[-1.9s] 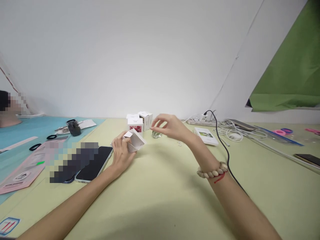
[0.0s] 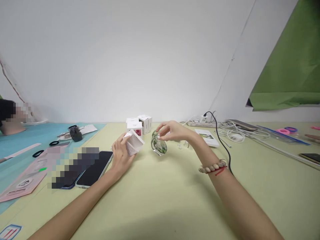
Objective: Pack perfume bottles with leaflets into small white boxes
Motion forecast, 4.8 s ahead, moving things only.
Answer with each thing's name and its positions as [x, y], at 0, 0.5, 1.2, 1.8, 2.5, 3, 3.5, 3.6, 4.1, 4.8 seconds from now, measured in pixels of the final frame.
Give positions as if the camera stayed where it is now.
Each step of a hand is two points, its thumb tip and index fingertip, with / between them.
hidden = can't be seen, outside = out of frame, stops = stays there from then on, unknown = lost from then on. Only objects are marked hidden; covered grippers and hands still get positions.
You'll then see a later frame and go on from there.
white box with green picture: [134, 143] [136, 144] [137, 145] [135, 144] [136, 147] [136, 146] [144, 154] stops
round green glass perfume bottle: [159, 144] [159, 145] [161, 138] hidden hidden hidden [158, 137] stops
white cardboard insert: hidden hidden hidden hidden [139, 141] [154, 129] [202, 124] [203, 124] [205, 117] [172, 131]
left hand: [135, 151]/[130, 136] [136, 152]/[134, 139] [136, 153]/[135, 140] [136, 152]/[130, 136] [138, 153]/[135, 139] [138, 153]/[133, 136] [139, 160]/[145, 146] [139, 160]/[145, 146] [139, 160]/[145, 146] [140, 159]/[143, 145]
right hand: [161, 140]/[159, 140] [163, 143]/[158, 138] [163, 142]/[166, 134] [143, 135]/[145, 136] [143, 145]/[145, 148] [167, 113]/[167, 114] [210, 115]/[211, 115] [213, 115]/[212, 114] [223, 113]/[222, 111] [179, 132]/[178, 131]

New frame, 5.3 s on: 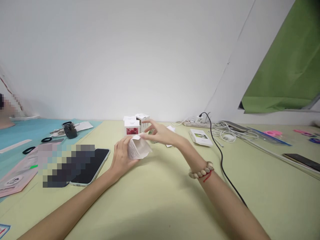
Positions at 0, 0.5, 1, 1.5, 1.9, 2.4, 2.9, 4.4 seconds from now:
white box with green picture: [138, 147] [170, 113] [199, 131] [200, 134] stops
white box with red picture: [132, 129] [132, 129] [132, 129] [132, 129] [125, 129] [120, 136] [106, 188] [89, 190]
left hand: [139, 155]/[134, 138] [136, 152]/[134, 138] [137, 155]/[139, 147] [125, 152]/[130, 140] [135, 137]/[121, 128] [136, 138]/[130, 135] [139, 164]/[127, 149] [127, 154]/[111, 142]
right hand: [144, 137]/[142, 125] [178, 118]/[178, 110] [189, 131]/[187, 128] [128, 161]/[129, 164] [131, 157]/[133, 164] [146, 146]/[151, 140] [140, 148]/[137, 146] [125, 158]/[130, 158]

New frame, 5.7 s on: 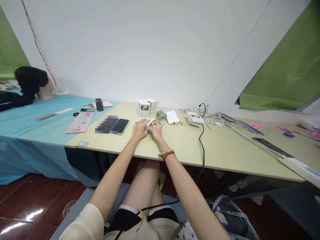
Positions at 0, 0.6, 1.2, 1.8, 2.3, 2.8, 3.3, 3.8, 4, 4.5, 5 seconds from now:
white box with red picture: [149, 125] [146, 126] [142, 121] [143, 122] stops
small yellow bottle cap: hidden hidden [169, 122] [164, 122] [163, 123] [163, 124] [163, 124] [163, 124] [163, 123] [190, 122] [184, 126]
small gold ring collar: hidden hidden [155, 128] [155, 128] [162, 125] [176, 126] hidden hidden hidden hidden hidden
left hand: [145, 130]/[150, 120] [141, 129]/[146, 122] [137, 127]/[141, 119] [136, 127]/[141, 119] [136, 127]/[142, 121] stops
right hand: [152, 123]/[152, 124] [157, 122]/[155, 122] [168, 122]/[167, 123] [163, 126]/[163, 122] [165, 128]/[163, 126] [178, 124]/[183, 121] [177, 124]/[180, 122] [166, 123]/[168, 122] [162, 124]/[163, 123] [187, 121]/[190, 120] [183, 126]/[189, 123]

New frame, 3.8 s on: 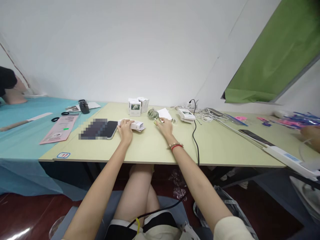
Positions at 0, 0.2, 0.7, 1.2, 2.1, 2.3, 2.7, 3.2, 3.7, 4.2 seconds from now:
white box with red picture: [136, 125] [137, 126] [136, 126] [136, 126] [136, 126] [136, 125] [135, 122] [136, 125] [136, 124] [128, 122]
small yellow bottle cap: [155, 123] [156, 123] [183, 119] [177, 124] hidden hidden hidden [177, 124] stops
right hand: [159, 123]/[160, 121] [155, 123]/[156, 123] [180, 119]/[182, 117] [176, 123]/[181, 121] [170, 124]/[170, 123] [170, 122]/[169, 121] [166, 125]/[166, 124] [146, 119]/[146, 121] [140, 126]/[142, 124] [148, 118]/[147, 118]

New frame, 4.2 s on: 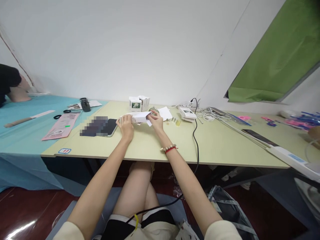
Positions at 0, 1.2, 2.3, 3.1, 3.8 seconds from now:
white box with red picture: [127, 119] [119, 119] [119, 119] [135, 122] [138, 122]
round red glass perfume bottle: hidden [153, 123] hidden [157, 115] [157, 115]
white cardboard insert: [142, 117] [136, 114] [145, 124] [164, 128] [173, 111]
left hand: [129, 123]/[133, 117] [137, 121]/[132, 113] [144, 121]/[140, 129] [144, 126]/[143, 124] [139, 124]/[136, 121]
right hand: [148, 116]/[148, 116] [153, 117]/[153, 117] [154, 110]/[147, 112] [164, 120]/[166, 122] [169, 121]/[170, 121]

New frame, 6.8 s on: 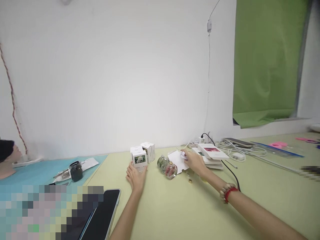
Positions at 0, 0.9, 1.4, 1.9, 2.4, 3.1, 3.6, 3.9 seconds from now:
white box with dark green picture: [139, 160] [143, 164] [163, 176] [157, 175] [154, 178] stops
left hand: [144, 166]/[132, 162] [147, 171]/[138, 163] [166, 192]/[159, 169] [160, 183]/[150, 165] [157, 183]/[152, 168] [154, 181]/[148, 167] [155, 181]/[151, 168] [153, 182]/[149, 167]
right hand: [187, 159]/[182, 151] [152, 188]/[153, 167] [159, 177]/[162, 164] [159, 180]/[159, 167] [157, 181]/[154, 170] [157, 182]/[152, 178] [156, 182]/[154, 178] [162, 179]/[156, 176]

